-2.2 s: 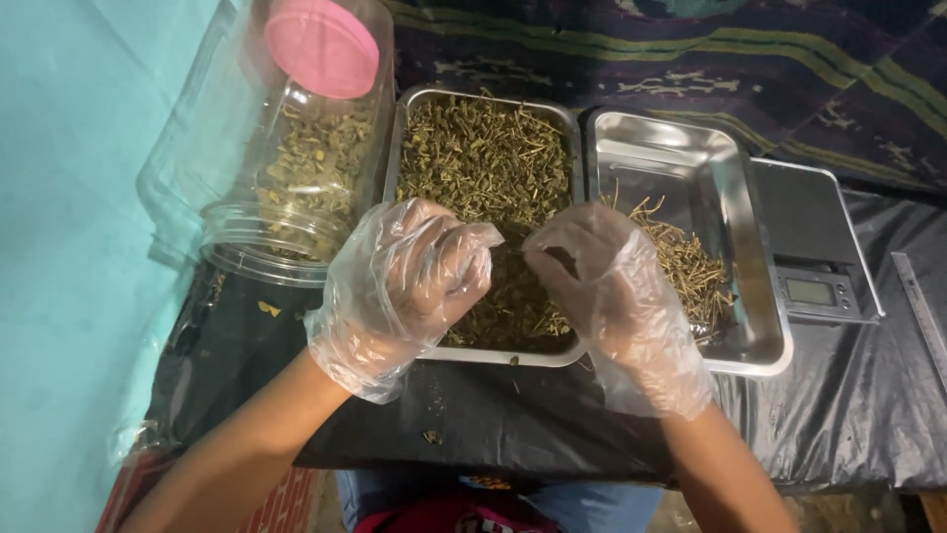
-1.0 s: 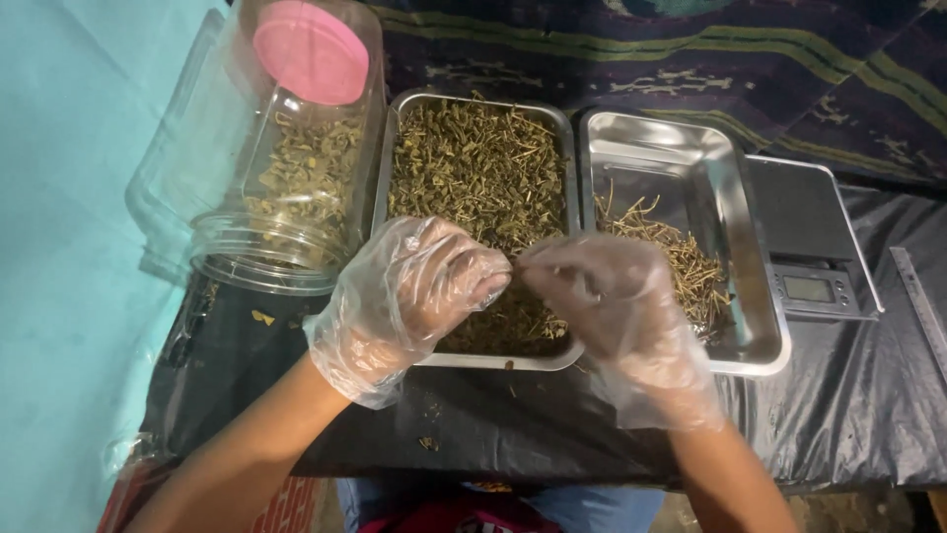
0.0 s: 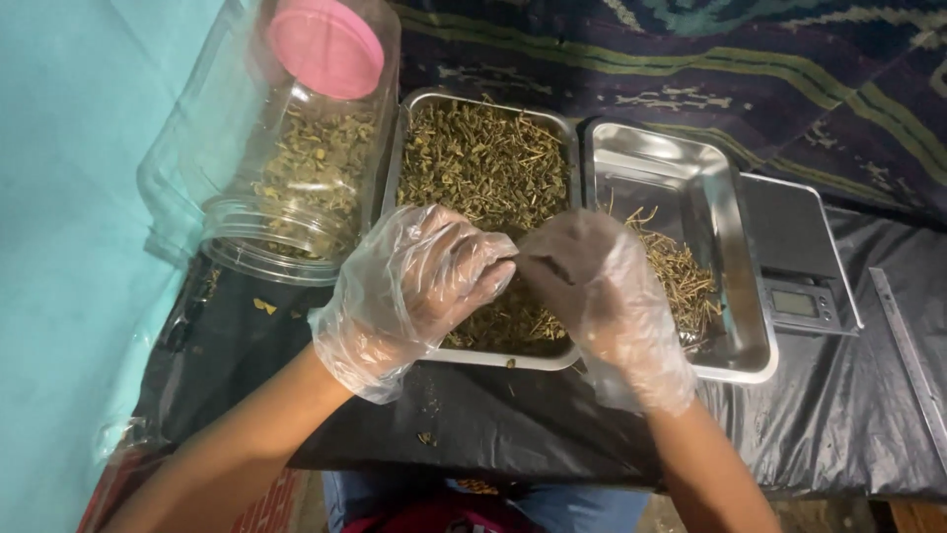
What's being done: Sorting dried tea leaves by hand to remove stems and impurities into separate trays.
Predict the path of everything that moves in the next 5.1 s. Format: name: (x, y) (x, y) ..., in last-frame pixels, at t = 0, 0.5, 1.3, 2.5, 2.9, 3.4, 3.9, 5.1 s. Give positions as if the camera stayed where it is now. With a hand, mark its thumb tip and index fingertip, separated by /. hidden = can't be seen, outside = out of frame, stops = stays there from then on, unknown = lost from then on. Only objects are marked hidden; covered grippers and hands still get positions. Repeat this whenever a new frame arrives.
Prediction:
left hand: (510, 254)/(499, 244) (509, 251)/(498, 245) (492, 244)/(492, 238) (492, 242)/(495, 241) (492, 239)/(493, 236) (492, 251)/(500, 247) (488, 243)/(491, 238) (483, 232)/(489, 235)
right hand: (518, 263)/(527, 257) (547, 252)/(548, 242) (617, 237)/(642, 207) (615, 231)/(624, 222) (525, 257)/(532, 241) (530, 257)/(524, 257) (703, 241)/(669, 215) (548, 246)/(535, 245)

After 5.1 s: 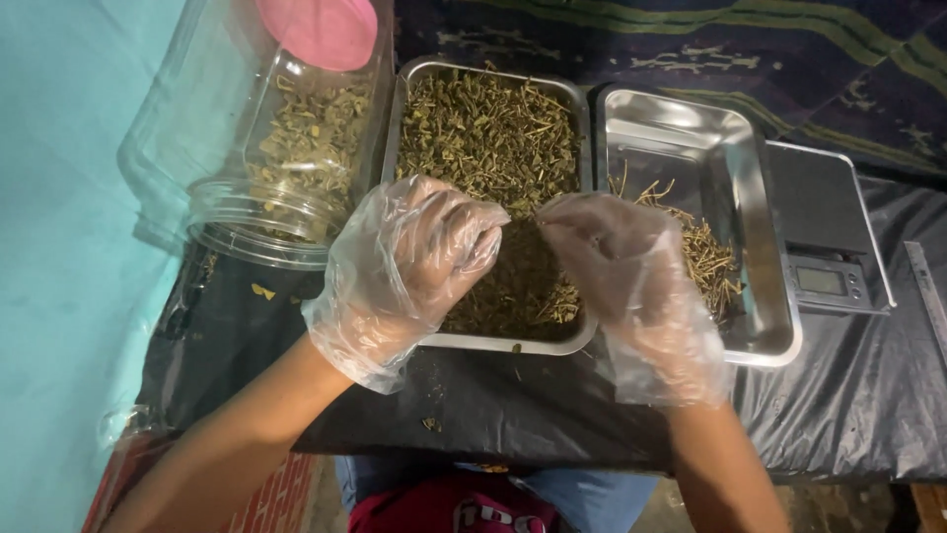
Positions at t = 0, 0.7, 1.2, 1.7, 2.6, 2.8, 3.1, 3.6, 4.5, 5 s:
small pinch of dried tea leaves: hidden hidden hidden hidden (516, 261) (517, 259) (496, 276) (295, 259) hidden hidden
left hand: (481, 214)/(488, 217) (450, 229)/(465, 208) (467, 224)/(474, 214) (460, 206)/(474, 192) (461, 229)/(488, 225) (503, 265)/(510, 246) (488, 281)/(477, 269) (301, 267)/(285, 268) (530, 203)/(522, 158) (478, 210)/(502, 209)
right hand: (553, 227)/(539, 226) (488, 302)/(495, 274) (538, 255)/(539, 254) (509, 263)/(508, 249) (524, 265)/(528, 271) (531, 260)/(530, 271) (516, 298)/(498, 284) (558, 243)/(638, 249) (498, 310)/(455, 275) (495, 305)/(492, 266)

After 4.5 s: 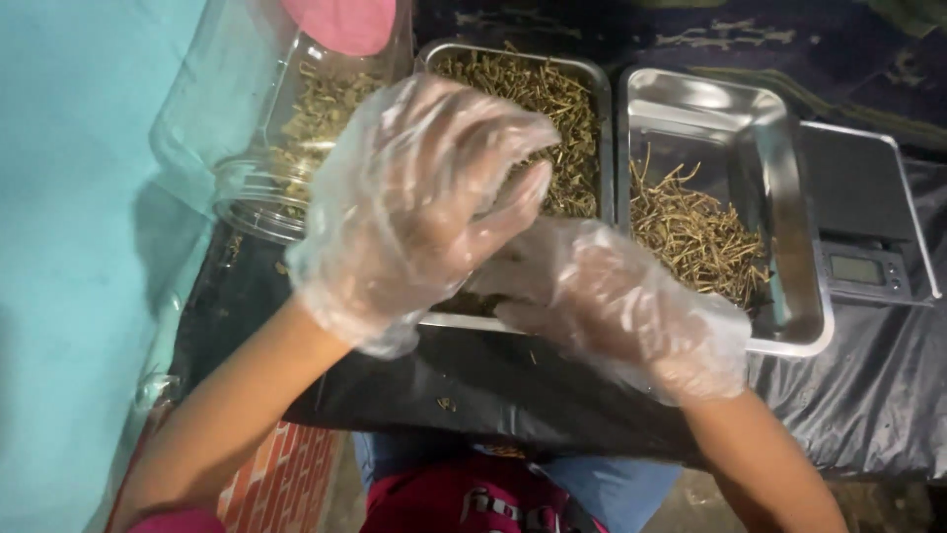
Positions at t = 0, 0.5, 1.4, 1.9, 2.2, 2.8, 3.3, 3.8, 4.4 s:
thin dried tea stem: hidden hidden (554, 246) (544, 239) (564, 216) (567, 218) (630, 203) hidden hidden
left hand: (539, 177)/(532, 131) (489, 186)/(513, 185) (537, 231)/(551, 220) (522, 215)/(549, 213) (543, 223)/(559, 198) (552, 224)/(572, 214) (541, 216)/(540, 218) (549, 220)/(496, 230) (533, 206)/(509, 206)
right hand: (509, 290)/(467, 254) (508, 286)/(505, 248) (552, 256)/(546, 234) (556, 242)/(546, 225) (568, 228)/(569, 214) (573, 232)/(559, 220) (660, 210)/(645, 186) (566, 239)/(557, 223) (549, 271)/(554, 264)

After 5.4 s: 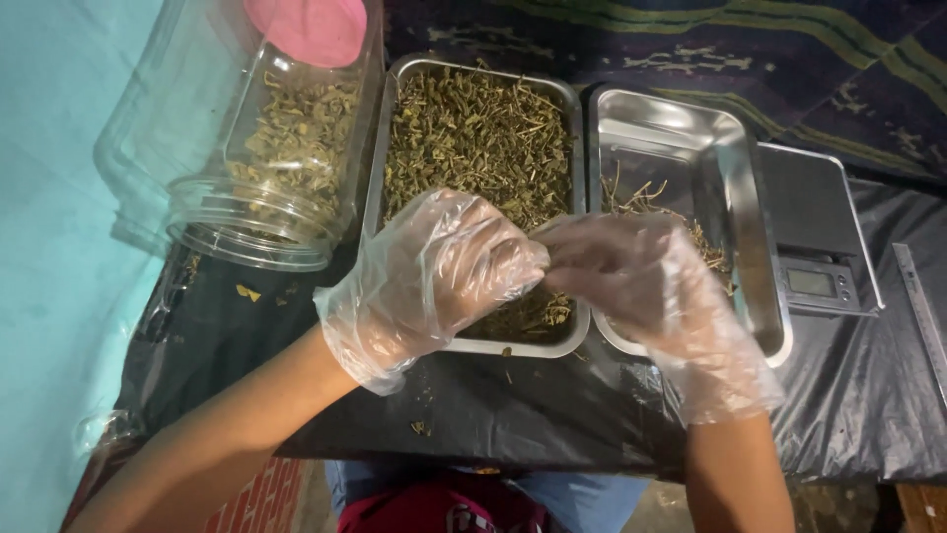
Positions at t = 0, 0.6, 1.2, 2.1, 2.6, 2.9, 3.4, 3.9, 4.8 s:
left hand: (526, 249)/(521, 244) (516, 236)/(517, 218) (510, 210)/(498, 222) (507, 223)/(502, 228) (526, 243)/(516, 215) (507, 221)/(511, 207) (499, 213)/(513, 208) (499, 214)/(510, 200) (521, 239)/(519, 228)
right hand: (551, 267)/(541, 249) (632, 238)/(677, 140) (593, 235)/(584, 235) (543, 231)/(541, 235) (581, 226)/(580, 228) (588, 232)/(583, 220) (540, 251)/(540, 236) (512, 279)/(530, 272) (545, 253)/(552, 281)

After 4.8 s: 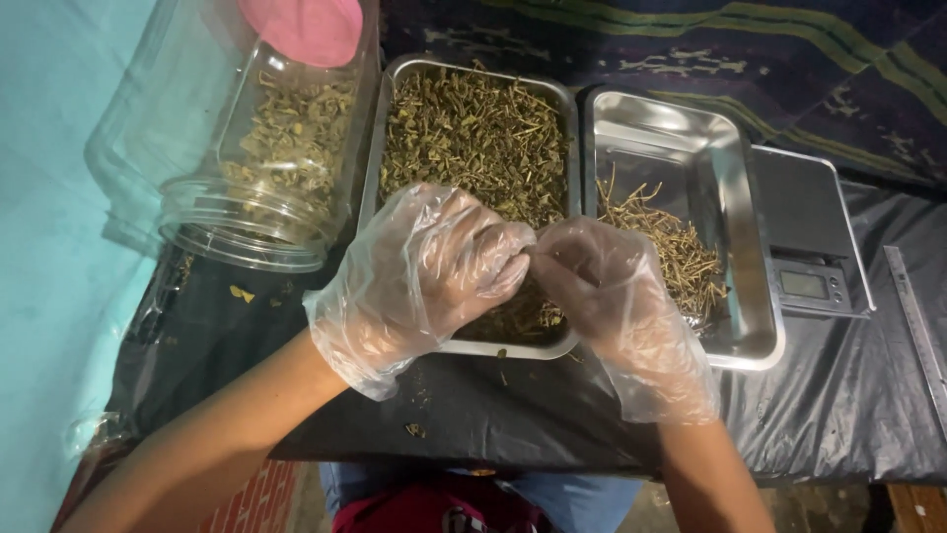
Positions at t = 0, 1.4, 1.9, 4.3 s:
left hand: (517, 243)/(514, 232) (487, 231)/(493, 214) (514, 239)/(514, 235) (516, 272)/(487, 226)
right hand: (540, 256)/(548, 284) (684, 219)/(684, 208) (628, 248)/(623, 251) (663, 266)/(700, 161)

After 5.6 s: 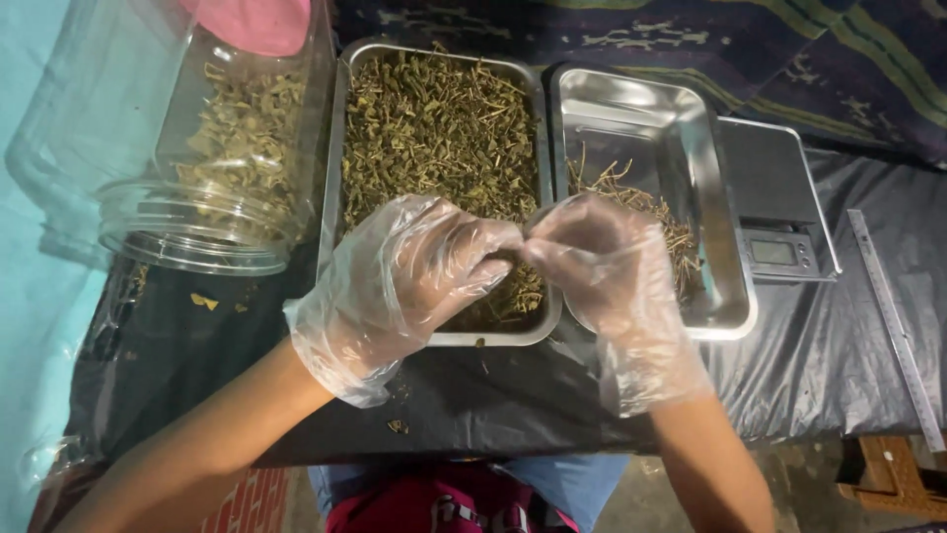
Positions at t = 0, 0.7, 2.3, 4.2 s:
left hand: (498, 260)/(481, 224) (405, 275)/(400, 246) (432, 187)/(438, 167) (368, 271)/(366, 263)
right hand: (524, 250)/(537, 248) (552, 238)/(544, 217) (445, 265)/(440, 277) (482, 247)/(475, 247)

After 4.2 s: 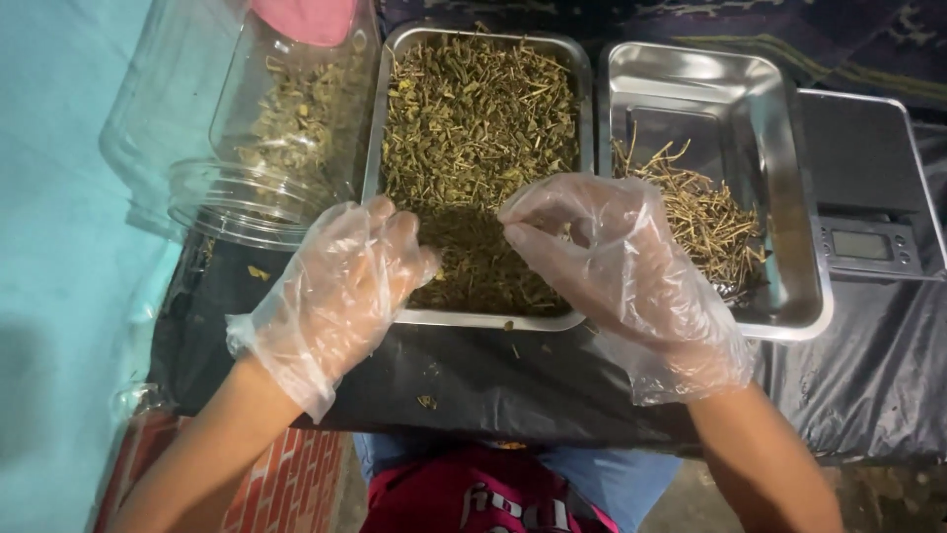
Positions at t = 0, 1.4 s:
left hand: (400, 257)/(398, 249) (278, 205)/(276, 209)
right hand: (507, 236)/(500, 235) (491, 247)/(488, 223)

